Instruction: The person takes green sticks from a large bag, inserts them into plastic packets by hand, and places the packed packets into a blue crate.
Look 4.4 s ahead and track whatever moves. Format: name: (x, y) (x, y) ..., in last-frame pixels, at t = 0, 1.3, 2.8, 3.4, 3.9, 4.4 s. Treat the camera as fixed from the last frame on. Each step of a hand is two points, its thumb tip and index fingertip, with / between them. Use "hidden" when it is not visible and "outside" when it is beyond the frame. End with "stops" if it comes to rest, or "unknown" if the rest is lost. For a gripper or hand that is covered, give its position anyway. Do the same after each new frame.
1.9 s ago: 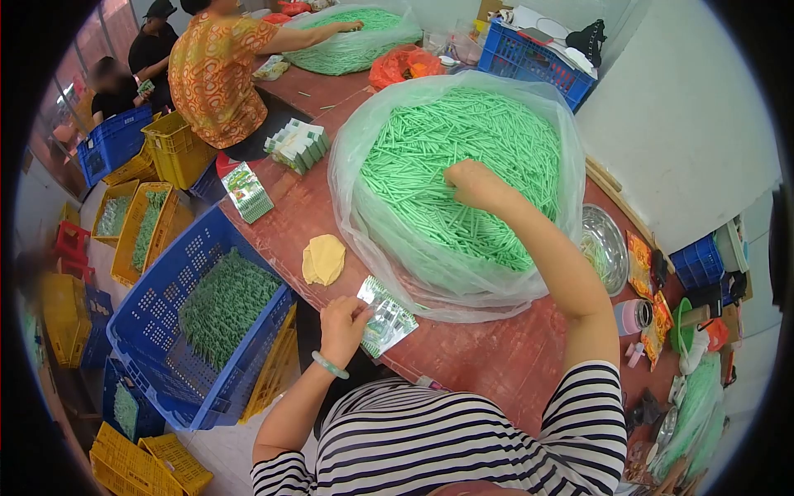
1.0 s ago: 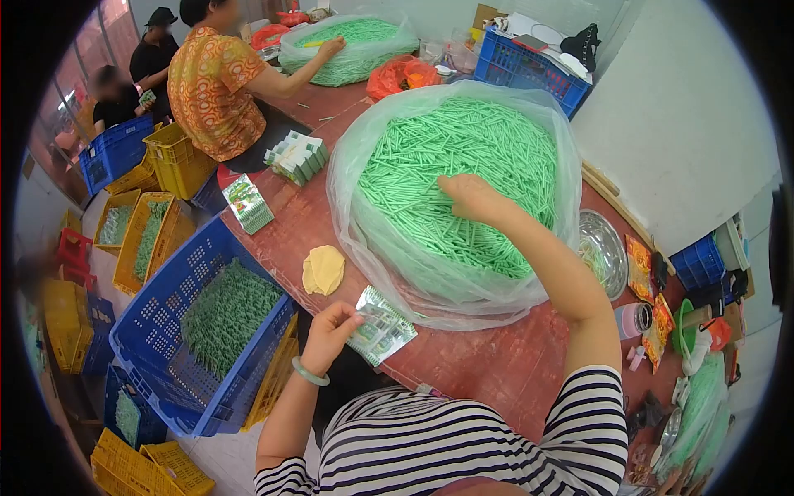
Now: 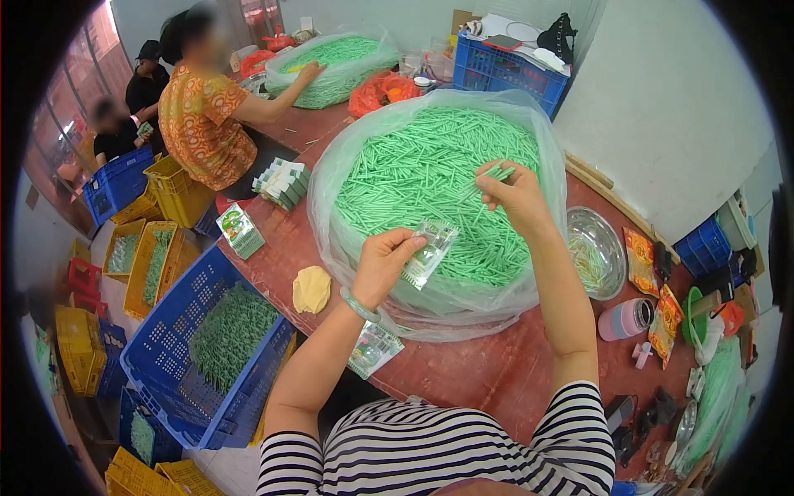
green and silver plastic packet: (428, 253) (476, 216) (393, 228) (406, 271) (391, 319) (398, 307)
small bunch of green sticks: (491, 180) (476, 214) hidden hidden hidden hidden
left hand: (422, 242)/(425, 245) (461, 187)/(475, 191) (381, 215)/(391, 214) (391, 213)/(403, 218) (367, 304)/(373, 290) (386, 307)/(391, 305)
right hand: (478, 181)/(478, 177) (481, 190)/(474, 157) (450, 201)/(450, 199) (458, 202)/(453, 193) (495, 220)/(492, 212) (478, 261)/(470, 253)

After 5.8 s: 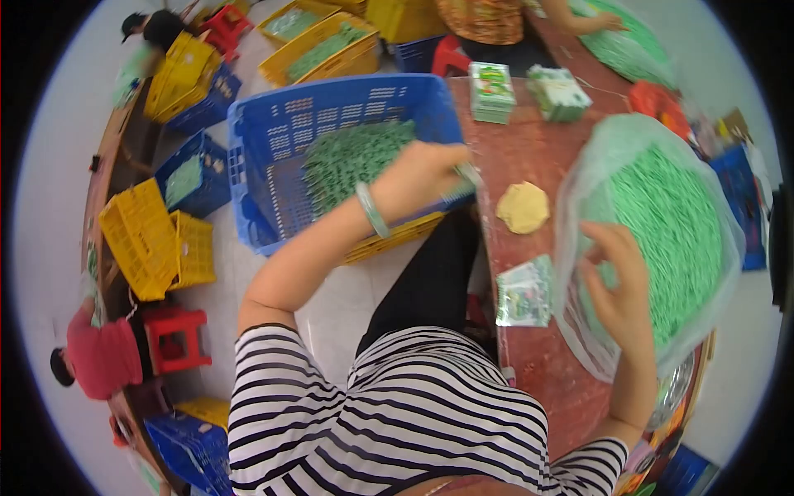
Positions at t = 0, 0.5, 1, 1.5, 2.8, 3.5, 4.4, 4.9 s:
green and silver plastic packet: (524, 294) (524, 294) (524, 294) (524, 294) (524, 289) (527, 291) (541, 299) (551, 293)
left hand: (463, 181)/(464, 168) (312, 204)/(309, 202) (325, 206)/(320, 205) (533, 293)/(531, 272) (529, 287)/(528, 280) (534, 286)/(532, 283) (551, 288)/(553, 287) (562, 284)/(567, 288)
right hand: (590, 266)/(586, 225) (660, 231)/(661, 205) (676, 259)/(683, 235) (677, 274)/(680, 262) (666, 264)/(671, 256) stops

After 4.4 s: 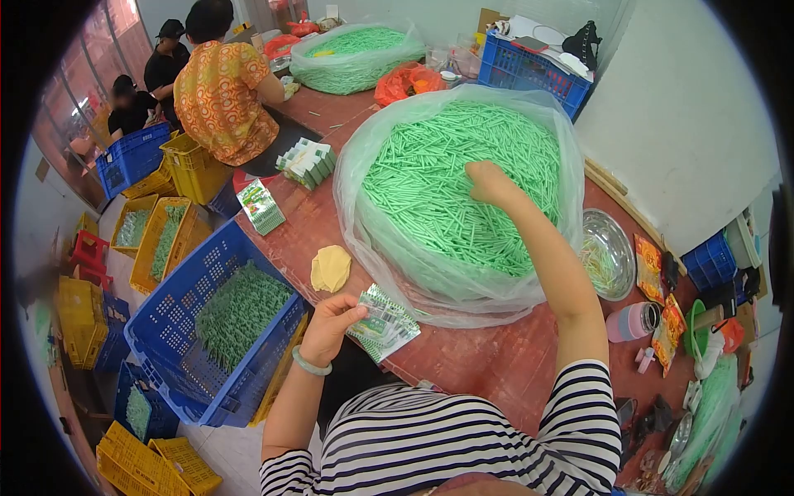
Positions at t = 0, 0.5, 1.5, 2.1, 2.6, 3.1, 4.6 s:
green and silver plastic packet: (378, 320) (382, 310) (390, 323) (386, 321) (406, 285) (457, 231) (491, 187)
small bunch of green sticks: hidden hidden hidden (504, 173) (509, 180) (527, 172) (494, 185)
left hand: (363, 310)/(365, 308) (369, 301)/(376, 299) (383, 312)/(386, 299) (367, 311)/(368, 301) (402, 269)/(412, 264) (457, 215)/(459, 219) (482, 166)/(489, 165)
right hand: (477, 190)/(472, 179) (478, 190)/(474, 181) (483, 195)/(481, 181) (499, 182)/(495, 175) (499, 185)/(501, 183) (517, 168)/(517, 167) (497, 177)/(498, 137)

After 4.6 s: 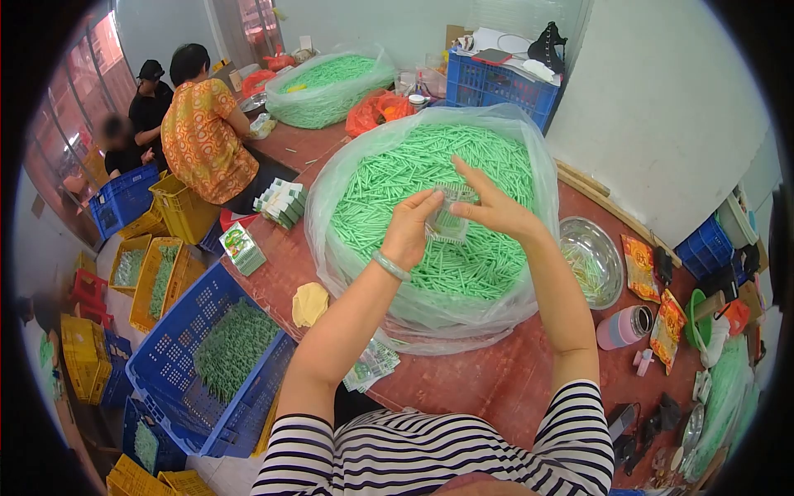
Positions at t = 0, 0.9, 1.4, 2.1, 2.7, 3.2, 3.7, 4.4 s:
green and silver plastic packet: (452, 213) (292, 285) hidden hidden hidden hidden hidden hidden
green and silver plastic packet: (372, 363) (372, 363) (372, 363) (372, 363) (372, 363) (370, 356) (357, 360) (340, 344)
left hand: (439, 194)/(446, 192) (298, 291)/(301, 273) (210, 393)/(211, 395) (227, 402)/(223, 398) (363, 353)/(350, 343) (362, 355)/(352, 352) (339, 351)/(340, 343) (333, 334)/(344, 325)
right hand: (451, 206)/(453, 162) (350, 251)/(343, 241) (397, 230)/(392, 225) (450, 234)/(445, 221) (425, 225)/(425, 213) (429, 230)/(425, 215) (430, 230)/(420, 212) (444, 221)/(435, 211)

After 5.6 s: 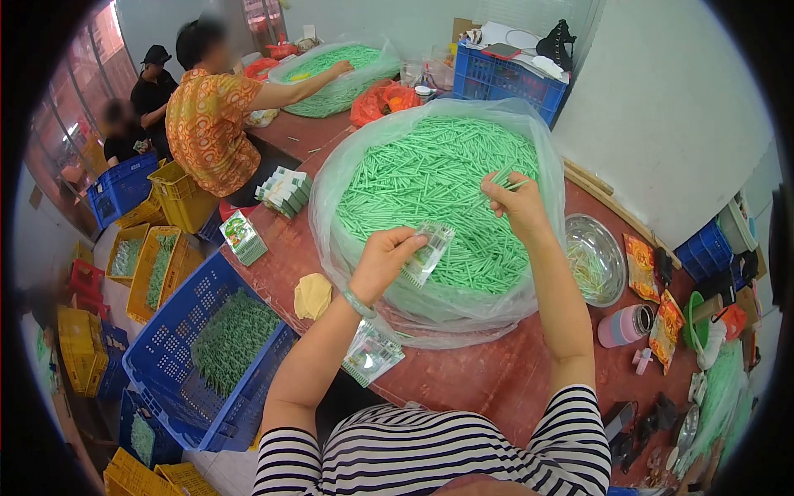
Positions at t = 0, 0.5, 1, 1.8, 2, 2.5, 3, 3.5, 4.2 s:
green and silver plastic packet: (426, 253) (436, 249) (450, 226) (387, 195) (386, 219) (379, 244) (405, 253) (422, 255) (428, 252)
small bunch of green sticks: (500, 182) (462, 204) (462, 202) hidden hidden hidden hidden hidden hidden
left hand: (425, 240)/(427, 246) (432, 236)/(438, 241) (447, 213)/(453, 217) (390, 199)/(398, 187) (380, 223)/(392, 217) (365, 244)/(376, 237) (389, 250)/(402, 246) (406, 250)/(419, 249) (426, 261)/(432, 252)
right hand: (484, 185)/(485, 183) (449, 216)/(447, 209) (457, 219)/(449, 191) (461, 218)/(449, 203) (455, 245)/(426, 236) (453, 246)/(448, 239) (478, 222)/(478, 217) (477, 226)/(471, 221) (434, 253)/(426, 206)

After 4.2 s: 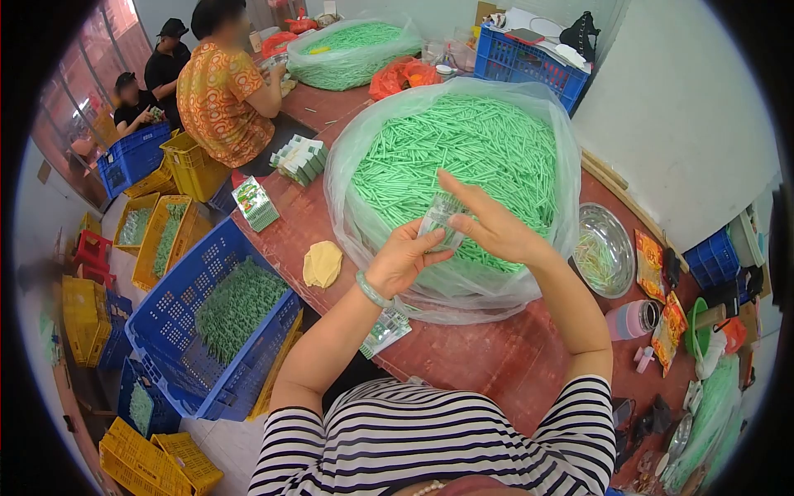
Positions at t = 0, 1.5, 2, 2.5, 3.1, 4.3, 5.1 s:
green and silver plastic packet: (443, 223) (261, 274) hidden hidden hidden hidden hidden
green and silver plastic packet: (386, 330) (386, 330) (386, 330) (386, 330) (386, 330) (368, 315) (392, 287)
left hand: (441, 231)/(448, 223) (258, 274)/(253, 263) (215, 363)/(215, 365) (235, 383)/(237, 380) (372, 318)/(360, 305) (351, 306)/(357, 305) (389, 276)/(394, 268)
right hand: (451, 222)/(445, 175) (369, 241)/(345, 197) (404, 205)/(383, 188) (416, 209)/(400, 189) (452, 211)/(457, 207) (456, 214)/(449, 208) (471, 212)/(467, 205)

